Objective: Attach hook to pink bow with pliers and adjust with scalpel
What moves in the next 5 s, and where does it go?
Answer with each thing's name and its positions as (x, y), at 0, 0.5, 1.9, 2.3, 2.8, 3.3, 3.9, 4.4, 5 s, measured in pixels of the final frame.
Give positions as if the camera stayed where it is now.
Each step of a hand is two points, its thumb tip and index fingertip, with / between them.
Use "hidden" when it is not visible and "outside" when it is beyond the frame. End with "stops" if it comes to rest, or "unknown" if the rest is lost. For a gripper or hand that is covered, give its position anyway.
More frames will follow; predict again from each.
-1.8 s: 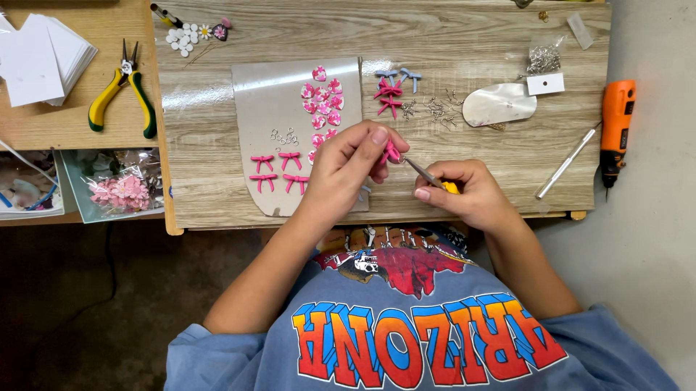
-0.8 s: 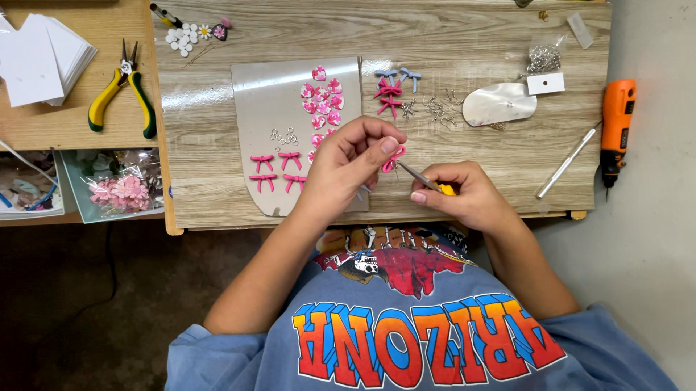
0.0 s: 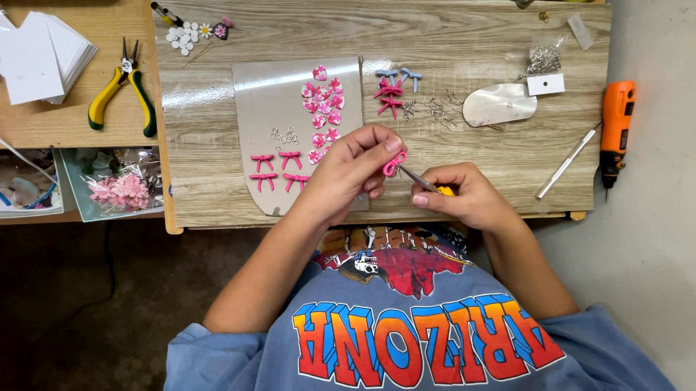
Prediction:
pink bow: (395, 163) (394, 167) (377, 147) (397, 159) (392, 167) stops
yellow and black needle-nose pliers: (438, 190) (438, 191) (449, 162) (459, 162) (460, 176) (467, 176) (468, 171) (477, 175) (486, 159)
left hand: (397, 140)/(402, 146) (399, 146)/(400, 151) (381, 125)/(382, 126) (400, 162)/(394, 153) (401, 175)/(388, 160) (383, 211)/(385, 205) (372, 183)/(375, 178) (368, 189)/(366, 181) (396, 281)/(404, 278)
right hand: (412, 200)/(416, 201) (416, 203)/(423, 209) (426, 167)/(429, 175) (436, 163)/(439, 169) (435, 177)/(439, 185) (443, 176)/(445, 182) (440, 172)/(444, 163) (454, 173)/(454, 167) (462, 157)/(462, 152)

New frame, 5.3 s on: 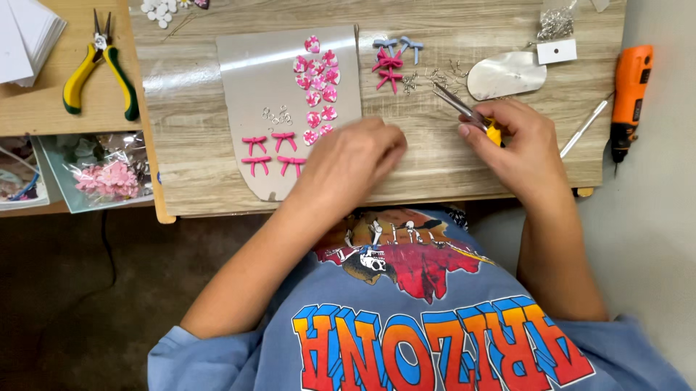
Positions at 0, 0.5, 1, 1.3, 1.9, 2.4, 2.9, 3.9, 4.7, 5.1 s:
pink bow: (389, 151) (389, 151) (389, 151) (389, 151) (389, 151) (415, 148) (421, 147) (391, 141) stops
yellow and black needle-nose pliers: (488, 128) (493, 119) (502, 118) (498, 123) (457, 137) stops
left hand: (401, 161)/(400, 163) (396, 87)/(400, 83) (406, 94)/(403, 87) (403, 96)/(404, 86) (391, 151)/(386, 144) (408, 150)/(409, 148) (415, 148)/(417, 134) (395, 132)/(400, 128) (394, 132)/(396, 129) (389, 135)/(389, 132)
right hand: (465, 127)/(466, 120) (473, 117)/(482, 110) (483, 114)/(490, 107) (476, 120)/(489, 107) (438, 143)/(442, 121) (440, 148)/(444, 120) (437, 146)/(437, 137) (451, 136)/(454, 128) (448, 154)/(459, 112) (449, 151)/(456, 124)

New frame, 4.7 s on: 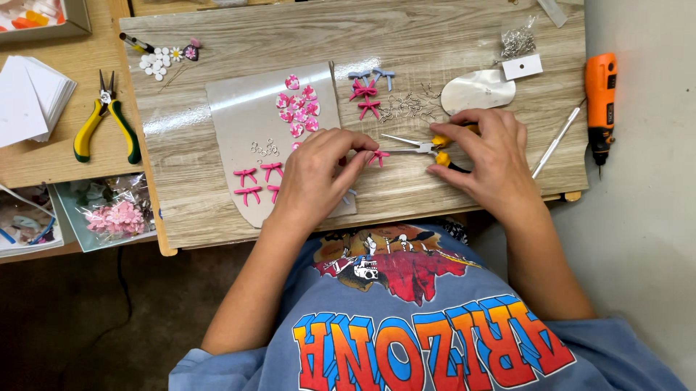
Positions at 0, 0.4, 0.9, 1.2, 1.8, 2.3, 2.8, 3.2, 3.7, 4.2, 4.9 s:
yellow and black needle-nose pliers: (437, 150) (442, 150) (461, 146) (431, 144) (397, 151) (400, 154) (395, 163) (394, 164) (396, 164) (426, 118) (450, 174)
left hand: (371, 152)/(373, 149) (368, 155)/(368, 152) (353, 150)/(350, 147) (265, 144)/(263, 143) (246, 147)/(247, 154) (251, 154)/(255, 160) (265, 144)/(277, 156) (275, 143)/(280, 150) (274, 137)/(280, 144) (282, 143)/(280, 146) (376, 173)/(380, 180)
right hand: (431, 167)/(437, 127) (432, 164)/(436, 138) (446, 156)/(451, 137) (436, 143)/(433, 129) (400, 150)/(397, 132) (400, 153)/(397, 138) (390, 164)/(388, 145) (390, 167)/(387, 149) (391, 167)/(388, 150) (451, 118)/(414, 90) (428, 167)/(430, 157)

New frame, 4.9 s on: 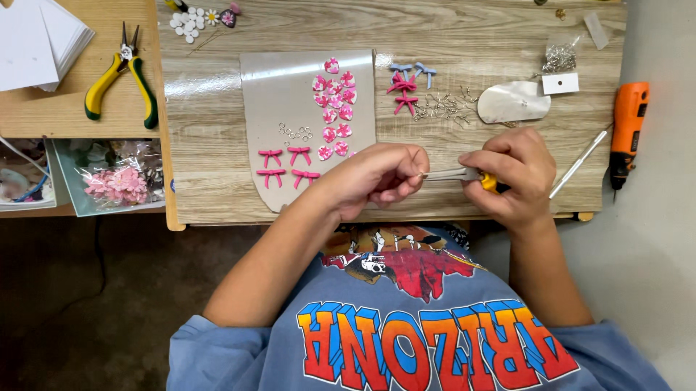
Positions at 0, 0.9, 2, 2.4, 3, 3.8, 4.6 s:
yellow and black needle-nose pliers: (483, 178) (465, 171) (455, 177) (461, 178) (460, 179) (492, 164) (464, 180)
small metal jump ring: (423, 176) (424, 139) (424, 140) (429, 143) (429, 144) (459, 117) (434, 137)
left hand: (415, 168)/(417, 176) (416, 140)/(411, 133) (417, 149)/(418, 141) (425, 156)/(422, 151) (421, 153)/(420, 159) (409, 152)/(407, 153) (432, 154)/(431, 137)
right hand: (461, 169)/(465, 159) (444, 169)/(444, 165) (430, 170)/(430, 165) (440, 176)/(436, 175) (438, 175)/(436, 177) (472, 157)/(471, 158) (454, 179)/(442, 184)

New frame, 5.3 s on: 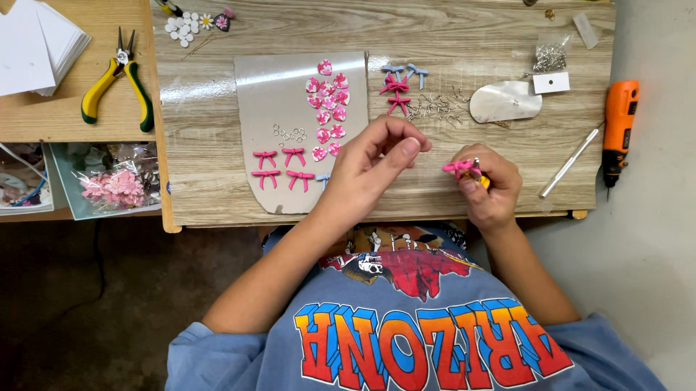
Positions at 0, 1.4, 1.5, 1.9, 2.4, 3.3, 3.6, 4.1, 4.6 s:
pink bow: (460, 167) (411, 163) (410, 163) (412, 166) (413, 167) (452, 135) (447, 140) (435, 146) (425, 152)
yellow and black needle-nose pliers: (480, 178) (483, 172) (482, 172) (486, 174) (486, 174) (489, 164) (487, 164) (479, 169) (474, 171)
left hand: (415, 142)/(424, 139) (419, 162)/(420, 160) (419, 162)/(419, 160) (421, 166)/(420, 163) (420, 168)/(418, 164) (432, 177)/(431, 131) (430, 169)/(427, 121) (433, 162)/(433, 127) (428, 163)/(431, 141)
right hand: (463, 179)/(454, 174) (458, 171)/(460, 153) (458, 171)/(460, 154) (461, 172)/(461, 157) (460, 173)/(462, 160) (470, 165)/(466, 157) (468, 165)/(465, 158) (459, 168)/(457, 163) (451, 171)/(449, 166)

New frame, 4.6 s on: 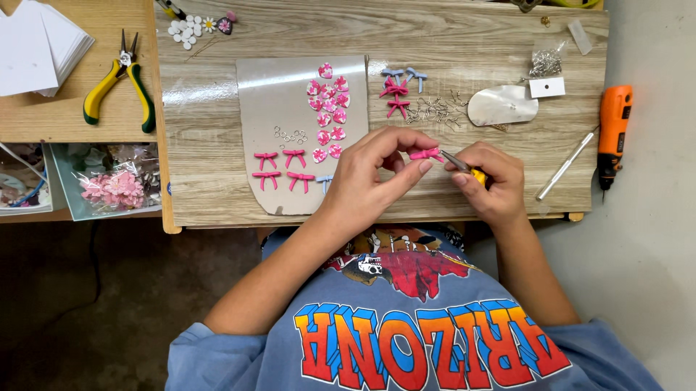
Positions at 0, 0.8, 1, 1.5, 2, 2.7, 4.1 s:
pink bow: (425, 154) (402, 142) (399, 141) (397, 148) (396, 147) (368, 130) (400, 154)
yellow and black needle-nose pliers: (473, 173) (464, 177) (460, 179) (460, 176) (457, 177) (462, 167) (466, 173)
left hand: (429, 164)/(431, 142) (411, 146)/(416, 129) (410, 145)/(416, 128) (407, 139)/(409, 125) (407, 137)/(407, 124) (377, 131)/(374, 113) (398, 153)/(407, 130)
right hand: (450, 173)/(448, 168) (444, 177)/(444, 177) (442, 181)/(442, 183) (443, 178)/(437, 175) (441, 176)/(434, 175) (445, 165)/(453, 155) (447, 170)/(447, 147)

